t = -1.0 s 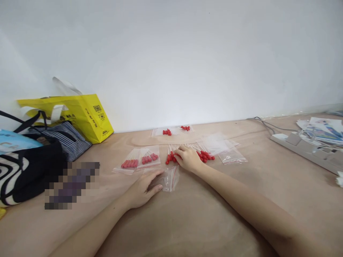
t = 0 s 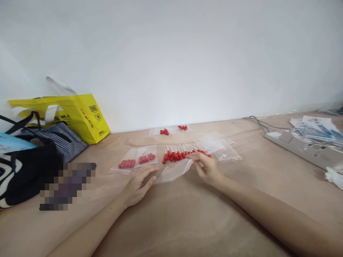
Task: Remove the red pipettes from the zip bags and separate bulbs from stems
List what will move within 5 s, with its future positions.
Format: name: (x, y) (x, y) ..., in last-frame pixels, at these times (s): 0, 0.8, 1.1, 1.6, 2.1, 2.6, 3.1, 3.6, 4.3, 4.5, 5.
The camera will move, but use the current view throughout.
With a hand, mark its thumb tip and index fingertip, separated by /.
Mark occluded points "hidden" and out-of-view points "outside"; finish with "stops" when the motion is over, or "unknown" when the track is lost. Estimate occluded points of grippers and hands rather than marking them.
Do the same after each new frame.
clear zip bag: (176, 170) (226, 152) (229, 155) stops
clear zip bag: (146, 156) (148, 155) (145, 156) (151, 172) stops
left hand: (155, 177)/(159, 169) (149, 162)/(149, 163) (144, 162)/(145, 165) (164, 180)/(159, 190) (168, 180)/(161, 189) (172, 182)/(167, 184) (173, 184)/(166, 185) (173, 179)/(165, 181) (173, 172)/(165, 178) (171, 175)/(164, 181) (168, 175)/(165, 180)
right hand: (195, 161)/(189, 159) (230, 150)/(221, 147) (205, 164)/(198, 163) (171, 182)/(168, 177) (171, 174)/(169, 178) (175, 179)/(170, 178) (173, 179)/(172, 180) (174, 179)/(174, 180) (170, 179)/(171, 181) (173, 176)/(172, 180) (172, 175)/(173, 179)

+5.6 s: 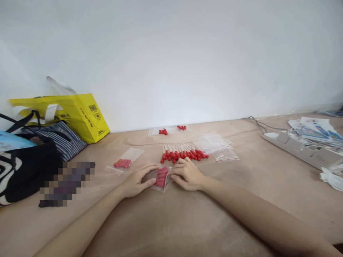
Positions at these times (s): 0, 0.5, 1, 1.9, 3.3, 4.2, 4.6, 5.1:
clear zip bag: (157, 176) (156, 175) (155, 174) (156, 173) (181, 184) (174, 181) stops
bunch of red-bulb pipettes: (160, 171) (160, 172) (164, 174) (193, 149) hidden (159, 156) stops
bunch of red-bulb pipettes: (158, 181) (157, 178) (157, 178) (156, 173) (186, 185) (179, 181) (179, 181) (178, 184)
left hand: (156, 178)/(160, 169) (152, 181)/(156, 170) (151, 181)/(155, 171) (148, 169)/(150, 164) unknown
right hand: (172, 177)/(171, 178) (165, 185)/(165, 173) (160, 184)/(163, 176) (195, 151)/(197, 150) (199, 193)/(197, 198) (191, 191)/(185, 175) (187, 195)/(182, 177) (192, 192)/(187, 179)

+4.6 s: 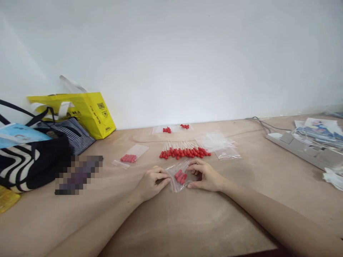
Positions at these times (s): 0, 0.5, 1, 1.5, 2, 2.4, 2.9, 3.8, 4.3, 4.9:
clear zip bag: (179, 176) (179, 178) (181, 176) (180, 176) (180, 175) (178, 173) (174, 173) (176, 171) (179, 171) (182, 169)
bunch of red-bulb pipettes: (182, 176) (181, 179) (179, 176) (177, 175) (173, 175) (171, 172) (158, 169) (143, 162) (159, 150) (156, 153)
left hand: (170, 179)/(172, 180) (170, 179)/(175, 173) (179, 185)/(178, 177) (176, 184)/(176, 175) (173, 181)/(169, 180) (170, 176)/(171, 175) (156, 173)/(160, 166) (146, 165)/(142, 170) (164, 149)/(160, 155) (158, 159)/(157, 152)
right hand: (189, 189)/(185, 172) (194, 187)/(190, 175) (188, 179)/(189, 175) (188, 176)/(189, 173) (189, 174)/(189, 173) (189, 174)/(189, 171) (189, 174)/(189, 172) (189, 185)/(184, 178) (192, 183)/(186, 175) (193, 184)/(190, 177)

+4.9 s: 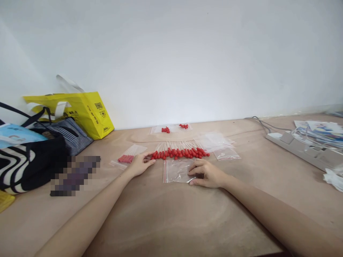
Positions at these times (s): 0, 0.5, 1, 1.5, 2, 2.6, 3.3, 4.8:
clear zip bag: (180, 171) (179, 171) (188, 155) (221, 148) (209, 142) stops
clear zip bag: (129, 156) (129, 156) (129, 156) (129, 156) (131, 156) (158, 181) (183, 172) (186, 177)
left hand: (156, 160)/(155, 153) (158, 155)/(158, 153) (161, 154)/(160, 155) (161, 156)/(157, 152) (132, 165)/(131, 158) (138, 191)/(146, 193) (175, 167)/(169, 168) (180, 174)/(174, 175)
right hand: (191, 185)/(188, 178) (188, 180)/(189, 176) (201, 156)/(200, 157) (215, 144)/(218, 147) (189, 178)/(191, 178) (188, 180)/(184, 174) (181, 184)/(175, 167) (179, 166)/(177, 167)

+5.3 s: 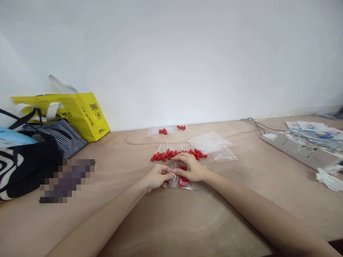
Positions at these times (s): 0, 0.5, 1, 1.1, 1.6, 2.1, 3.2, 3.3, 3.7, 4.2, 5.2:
bunch of red-bulb pipettes: hidden hidden hidden hidden hidden hidden (177, 173) (179, 174) (177, 172) (177, 171) (140, 155)
left hand: (180, 175)/(174, 178) (180, 174)/(172, 179) (182, 178)/(173, 180) (182, 178)/(173, 180) (181, 175)/(172, 179) (177, 174)/(168, 175) (165, 178)/(170, 172) (168, 180)/(171, 172) (173, 181)/(175, 169) (177, 178)/(179, 169) (138, 158)/(139, 156)
right hand: (174, 172)/(172, 161) (178, 169)/(172, 168) (177, 171)/(177, 173) (177, 171)/(176, 173) (176, 170)/(177, 172) (176, 170)/(176, 172) (190, 200)/(183, 166) (192, 199)/(183, 167) (191, 183)/(187, 175) (193, 176)/(186, 174) (193, 176)/(186, 174)

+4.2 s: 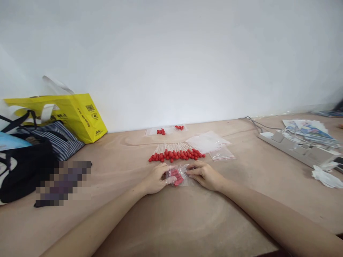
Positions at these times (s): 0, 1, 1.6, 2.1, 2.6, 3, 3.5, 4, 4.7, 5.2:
bunch of red-bulb pipettes: (175, 171) (138, 156) (150, 157) stops
bunch of red-bulb pipettes: (180, 179) (179, 178) (178, 178) (178, 178) (178, 177) (178, 177) (179, 177) (178, 179) (175, 178) (157, 182)
left hand: (175, 179)/(178, 169) (136, 159)/(137, 157) (150, 155)/(149, 155) (148, 156)/(148, 157) (148, 152)/(148, 152) (151, 150)/(150, 154) (158, 176)/(159, 177) (175, 183)/(180, 173) (175, 187)/(182, 179) (155, 184)/(163, 182)

